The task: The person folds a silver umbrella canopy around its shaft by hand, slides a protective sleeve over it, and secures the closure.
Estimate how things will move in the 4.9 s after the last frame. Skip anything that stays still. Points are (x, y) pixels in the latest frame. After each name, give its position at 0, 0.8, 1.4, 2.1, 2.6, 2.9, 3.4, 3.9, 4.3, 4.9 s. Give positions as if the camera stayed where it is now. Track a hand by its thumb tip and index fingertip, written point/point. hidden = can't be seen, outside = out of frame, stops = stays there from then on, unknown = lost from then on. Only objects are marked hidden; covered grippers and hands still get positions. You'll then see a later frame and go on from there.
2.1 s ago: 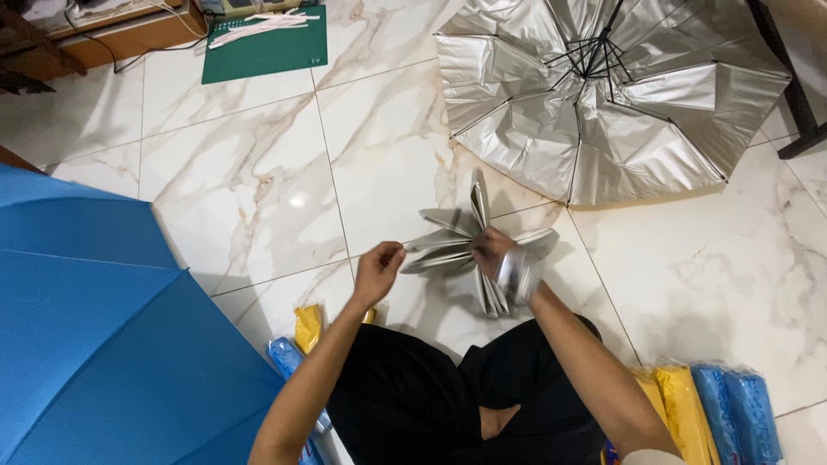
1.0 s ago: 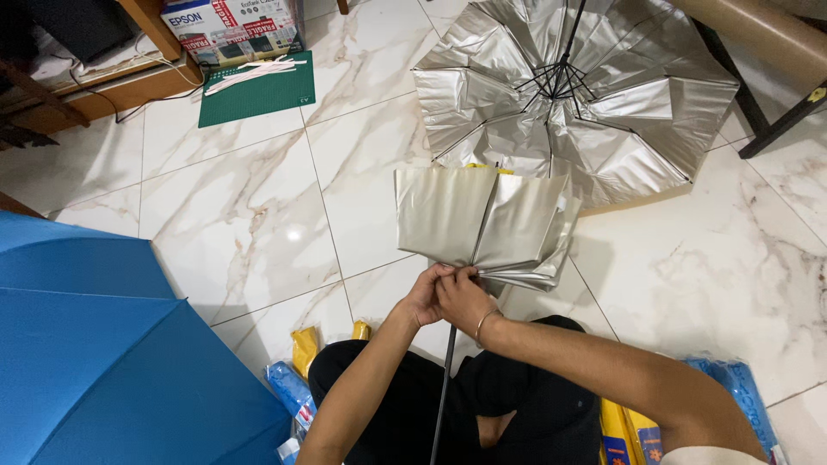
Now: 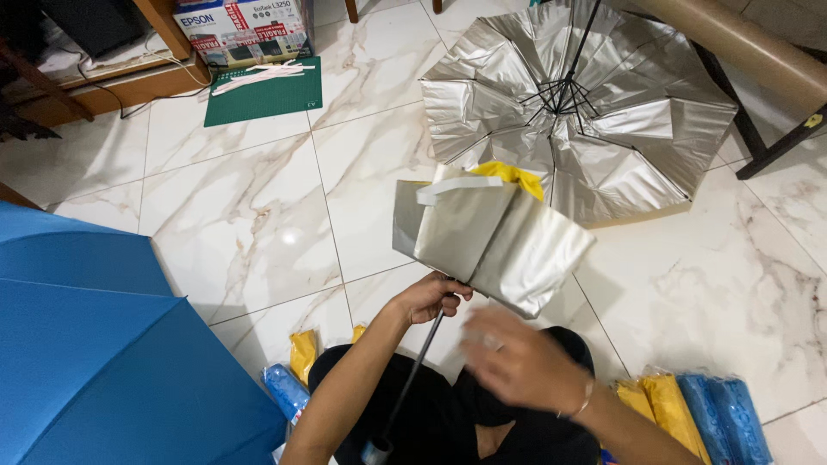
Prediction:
silver and yellow folding umbrella: (488, 243) (489, 269) (493, 289) (496, 301) (493, 306) (488, 307) (487, 311) (489, 313) (486, 299) (487, 300)
left hand: (470, 292)/(465, 289) (471, 286)/(442, 301) (454, 311)/(426, 302) (449, 327)/(426, 313) (447, 331)/(431, 319) (446, 333)/(428, 321) (447, 319)/(420, 324) (460, 335)/(428, 330) (442, 317)/(428, 309) (446, 326)/(433, 319)
right hand: (469, 362)/(461, 349) (505, 274)/(508, 251) (540, 333)/(544, 293) (568, 317)/(553, 307) (553, 301)/(549, 293) (556, 305)/(557, 302) (551, 346)/(559, 309) (532, 304)/(538, 292) (527, 292)/(534, 268) (526, 299)/(550, 267)

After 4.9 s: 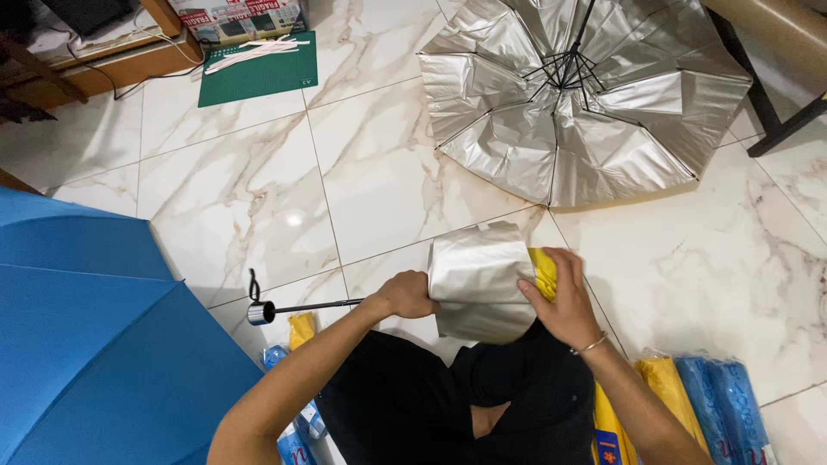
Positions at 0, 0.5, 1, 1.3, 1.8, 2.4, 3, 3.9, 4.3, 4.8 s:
silver and yellow folding umbrella: (481, 284) (485, 269) (496, 270) (494, 272) (498, 270) (485, 274) (489, 297) (498, 287) (490, 282) (492, 277)
left hand: (440, 310)/(427, 303) (448, 293)/(438, 284) (483, 312)/(445, 305) (486, 304)/(448, 287) (480, 286)/(448, 299) (458, 283)/(430, 294) (462, 292)/(435, 302) (485, 303)/(450, 313) (482, 301)/(448, 284) (492, 314)/(468, 250)
right hand: (520, 283)/(546, 250) (478, 271)/(463, 255) (477, 272)/(474, 262) (483, 272)/(477, 257) (486, 283)/(474, 256) (510, 273)/(517, 252) (511, 274)/(505, 265) (488, 279)/(487, 271) (494, 295)/(488, 273) (490, 271)/(487, 266)

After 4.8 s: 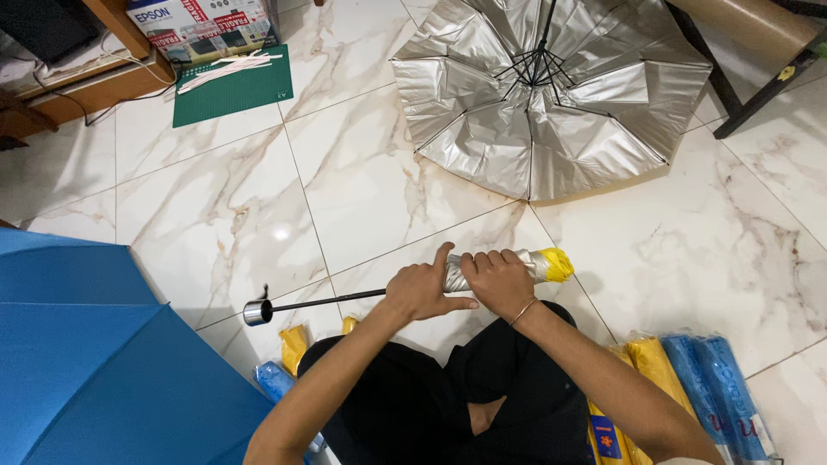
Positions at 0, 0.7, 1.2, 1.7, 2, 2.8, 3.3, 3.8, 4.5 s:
silver and yellow folding umbrella: (476, 273) (471, 275) (471, 276) (471, 278) (474, 292) (456, 216) (496, 253) (469, 203) (505, 191)
left hand: (478, 308)/(450, 247) (456, 272)/(436, 279) (460, 280)/(444, 256) (475, 305)/(454, 252) (475, 323)/(461, 267) (423, 211)/(414, 246) (448, 250)/(443, 297) (428, 206)/(441, 242) (505, 253)/(468, 201)
right hand: (473, 266)/(470, 261) (469, 296)/(464, 252) (472, 290)/(464, 254) (480, 277)/(479, 270) (475, 312)/(483, 294) (478, 240)/(468, 200) (490, 220)/(434, 165) (494, 213)/(488, 206) (493, 198)/(513, 219)

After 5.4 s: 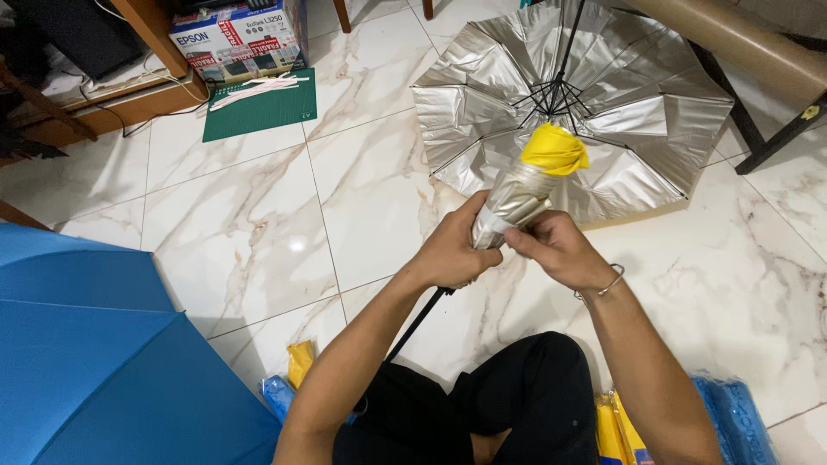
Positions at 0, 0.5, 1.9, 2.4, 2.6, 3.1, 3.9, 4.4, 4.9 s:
silver and yellow folding umbrella: (504, 212) (459, 246) (461, 279) (464, 280) (464, 279) (461, 272) (419, 256) (432, 242) (409, 257)
left hand: (490, 265)/(511, 205) (459, 274)/(464, 243) (460, 310)/(458, 291) (465, 311)/(461, 292) (464, 308)/(459, 292) (468, 302)/(463, 282) (435, 245)/(425, 236) (453, 242)/(421, 186) (422, 230)/(405, 219)
right hand: (495, 225)/(516, 249) (487, 253)/(482, 262) (474, 296)/(469, 305) (475, 297)/(471, 304) (470, 298)/(470, 303) (466, 298)/(472, 298) (433, 337)/(438, 331) (423, 289)/(424, 258) (425, 296)/(430, 286)

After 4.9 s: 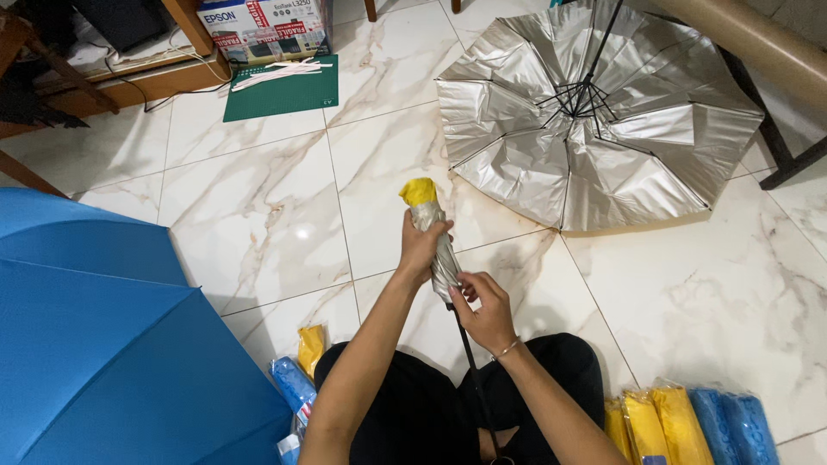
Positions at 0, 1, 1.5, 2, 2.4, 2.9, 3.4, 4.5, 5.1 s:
silver and yellow folding umbrella: (435, 248) (452, 279) (453, 283) (458, 285) (455, 287) (478, 280) (460, 276) (462, 283) (465, 283)
left hand: (450, 222)/(431, 211) (462, 260)/(451, 249) (462, 233)/(448, 227) (466, 241)/(455, 234) (463, 242)/(451, 235) (478, 255)/(428, 221) (477, 262)/(472, 227) (475, 225)/(454, 214) (478, 226)/(456, 214)
right hand: (450, 288)/(456, 278) (463, 324)/(469, 314) (467, 337)/(474, 335) (477, 329)/(475, 329) (475, 333)/(481, 341) (470, 315)/(498, 280) (459, 324)/(478, 285) (481, 323)/(479, 322) (478, 323)/(482, 327)

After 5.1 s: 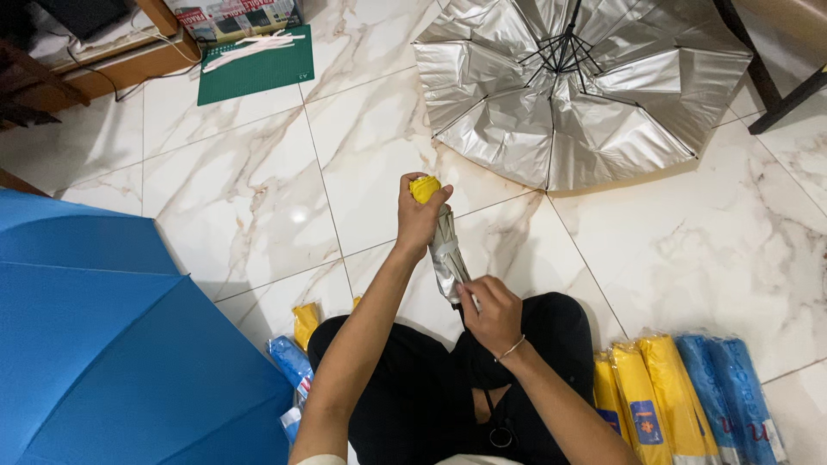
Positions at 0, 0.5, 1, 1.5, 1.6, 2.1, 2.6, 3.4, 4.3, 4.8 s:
left hand: (452, 187)/(430, 177) (456, 189)/(434, 177) (458, 189)/(435, 177) (453, 192)/(435, 177) (448, 194)/(434, 178) (439, 203)/(440, 179) (429, 203)/(432, 179) (447, 187)/(429, 175) (457, 216)/(429, 171) (459, 219)/(431, 171)
right hand: (459, 285)/(463, 288) (457, 284)/(468, 286) (459, 290)/(478, 289) (433, 337)/(441, 339) (455, 316)/(458, 318) (449, 313)/(444, 304) (462, 301)/(460, 298) (455, 317)/(458, 317) (472, 292)/(467, 291) (464, 297)/(464, 297)

